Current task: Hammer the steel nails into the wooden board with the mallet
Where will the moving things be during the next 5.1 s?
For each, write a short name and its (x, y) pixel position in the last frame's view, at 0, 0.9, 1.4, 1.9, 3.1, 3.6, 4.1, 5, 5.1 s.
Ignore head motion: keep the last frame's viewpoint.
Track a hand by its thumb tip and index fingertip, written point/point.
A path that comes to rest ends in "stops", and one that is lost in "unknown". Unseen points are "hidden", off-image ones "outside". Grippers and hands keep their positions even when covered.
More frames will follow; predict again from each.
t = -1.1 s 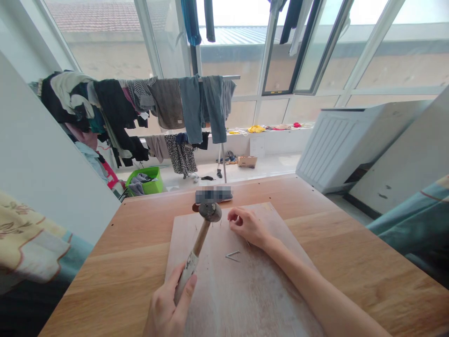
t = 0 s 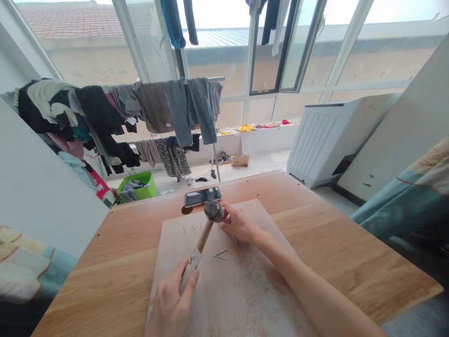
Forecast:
rubber mallet with white handle: (199, 249) (197, 249) (200, 247) (206, 244) (199, 245) (199, 245) (212, 243) (207, 239) (205, 238)
steel nail: (220, 257) (220, 257) (220, 257) (220, 257) (238, 215) (238, 215) (238, 218) (228, 219) (228, 219)
left hand: (195, 269)/(195, 261) (194, 271)/(193, 262) (198, 268)/(198, 260) (205, 264)/(204, 256) (199, 265)/(197, 257) (200, 265)/(199, 258) (212, 262)/(211, 256) (211, 257)/(209, 258) (209, 255)/(208, 259)
right hand: (225, 224)/(217, 212) (230, 220)/(226, 220) (232, 221)/(228, 219) (232, 222)/(225, 209) (241, 212)/(235, 204) (242, 219)/(234, 207) (241, 219)/(233, 205) (239, 227)/(236, 223) (232, 243)/(227, 242)

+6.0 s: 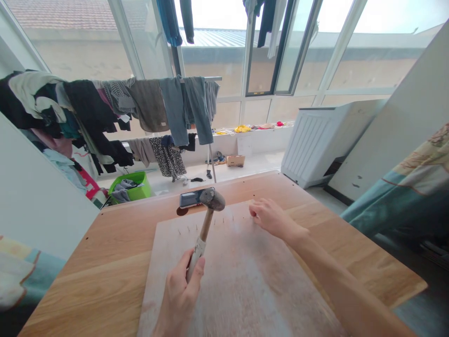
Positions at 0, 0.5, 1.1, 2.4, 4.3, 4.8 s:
rubber mallet with white handle: (202, 240) (202, 240) (208, 243) (223, 237) (232, 276) (232, 276)
pale wooden board: (219, 275) (219, 275) (219, 275) (219, 275) (294, 247) (267, 254)
steel nail: (250, 215) (242, 214) (243, 213) (244, 217) (229, 216) (229, 216)
left hand: (205, 258)/(205, 264) (206, 257)/(205, 266) (210, 261)/(208, 261) (225, 252)/(224, 253) (255, 271)/(256, 255) (219, 279)/(221, 265)
right hand: (257, 216)/(252, 220) (243, 213)/(241, 212) (244, 216)/(241, 208) (245, 217)/(240, 203) unknown

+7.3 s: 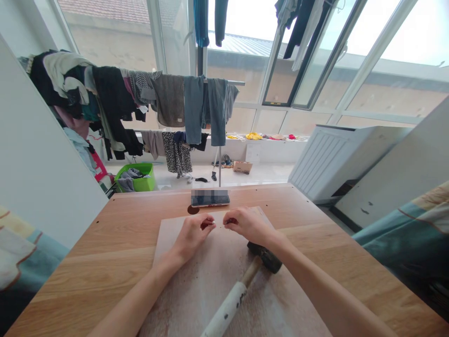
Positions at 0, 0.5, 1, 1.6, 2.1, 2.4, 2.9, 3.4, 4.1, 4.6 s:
rubber mallet with white handle: (243, 285) (243, 285) (243, 285) (243, 285) (243, 285) (243, 285) (281, 295) (307, 271) (303, 271) (299, 264)
pale wooden board: (221, 276) (221, 276) (213, 277) (132, 297) (226, 275) (237, 275) stops
steel nail: (192, 251) (192, 251) (192, 251) (192, 251) (192, 251) (192, 251) (211, 238) (255, 222) (266, 224) (266, 223)
left hand: (215, 225)/(216, 225) (166, 268)/(169, 251) unknown
right hand: (226, 225)/(223, 231) (262, 232)/(255, 228) (280, 267)/(272, 252) (208, 291)/(204, 262) (296, 269)/(290, 258) (292, 288)/(283, 276) (281, 285)/(276, 290) (296, 259)/(300, 246) (294, 252)/(287, 250) (288, 243)/(279, 239)

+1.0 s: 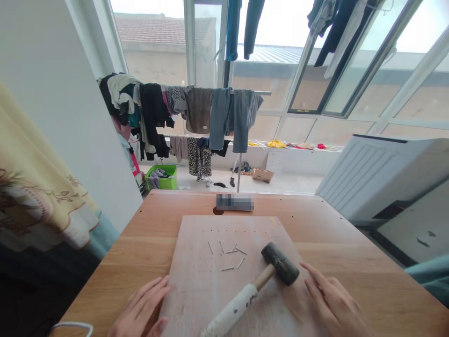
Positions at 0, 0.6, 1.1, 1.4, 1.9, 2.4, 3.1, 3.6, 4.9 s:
rubber mallet with white handle: (253, 289) (253, 289) (253, 289) (253, 289) (307, 306) (339, 290) (334, 288) (329, 279) (335, 302)
pale wooden board: (235, 276) (168, 276) (248, 277) (263, 276) stops
steel nail: (241, 251) (241, 251) (241, 251) (241, 251) (241, 251) (241, 251) (241, 251) (241, 251) (278, 229)
steel nail: (210, 248) (210, 248) (210, 248) (210, 248) (234, 239) (280, 230) (292, 233) (294, 231) (310, 227)
right hand: (307, 278)/(297, 262) (233, 284)/(229, 259) (326, 283)/(319, 271) (321, 299)/(310, 287) (310, 291)/(303, 298) (327, 272)/(331, 260) (324, 264)/(315, 262) (318, 253)/(306, 250) (317, 274)/(311, 270)

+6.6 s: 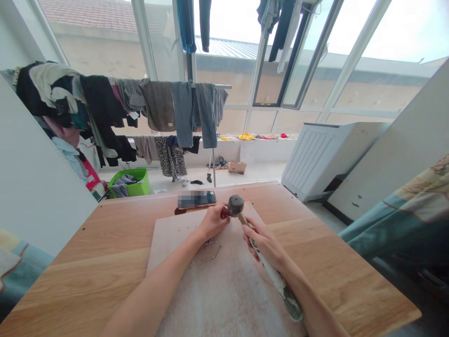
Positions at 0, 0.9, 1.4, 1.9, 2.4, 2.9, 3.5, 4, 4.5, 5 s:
rubber mallet with white handle: (257, 248) (259, 246) (259, 248) (249, 247) (246, 253) (248, 250) (247, 252) (242, 248) (233, 253) (241, 251)
steel nail: (210, 243) (219, 224) (221, 218) (219, 216) (220, 218) stops
steel nail: (217, 252) (217, 252) (217, 252) (217, 252) (217, 252) (217, 252) (217, 252) (217, 252) (210, 237) (204, 226)
left hand: (227, 218)/(233, 213) (216, 230)/(221, 229) (218, 218)/(224, 219) (221, 220)/(223, 214) (218, 224)/(218, 218) (211, 226)/(214, 224) (212, 220)/(214, 219) (212, 221)/(215, 217) (211, 221)/(215, 211) (222, 256)/(229, 259)
right hand: (241, 225)/(235, 222) (242, 221)/(238, 217) (242, 221)/(238, 220) (233, 222)/(229, 217) (231, 228)/(230, 228) (233, 226)/(233, 231) (232, 227)/(231, 230) (226, 223)/(223, 223) (220, 231)/(217, 226) (229, 224)/(228, 225)

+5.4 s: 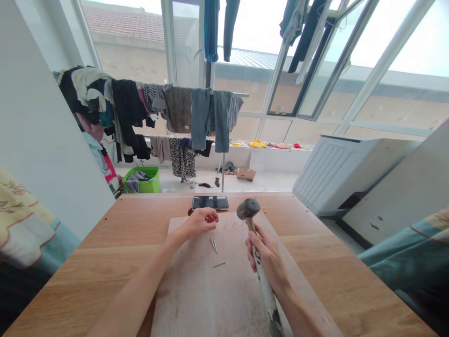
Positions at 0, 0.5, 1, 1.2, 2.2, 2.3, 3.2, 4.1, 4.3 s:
rubber mallet with white handle: (257, 258) (255, 258) (237, 264) (238, 264) (244, 260) (244, 260) (231, 267) (243, 259) (242, 258)
steel nail: (213, 245) (213, 245) (213, 245) (213, 245) (209, 223) (208, 224) (207, 225) stops
steel nail: (215, 246) (215, 246) (215, 246) (215, 246) (215, 246) (215, 246) (215, 246) (206, 226) (205, 222)
left hand: (215, 223)/(219, 224) (215, 227)/(218, 226) (214, 228)/(216, 222) (214, 228)/(215, 220) (206, 225)/(209, 225) (205, 227)/(208, 227) (206, 229)/(211, 222) (219, 251)/(227, 251) (205, 228)/(209, 227)
right hand: (248, 229)/(244, 230) (244, 231)/(241, 232) (223, 239)/(220, 234) (224, 239)/(220, 234) (232, 234)/(229, 231) (232, 234)/(229, 231) (218, 241)/(214, 237) (233, 232)/(229, 228) (232, 232)/(228, 229)

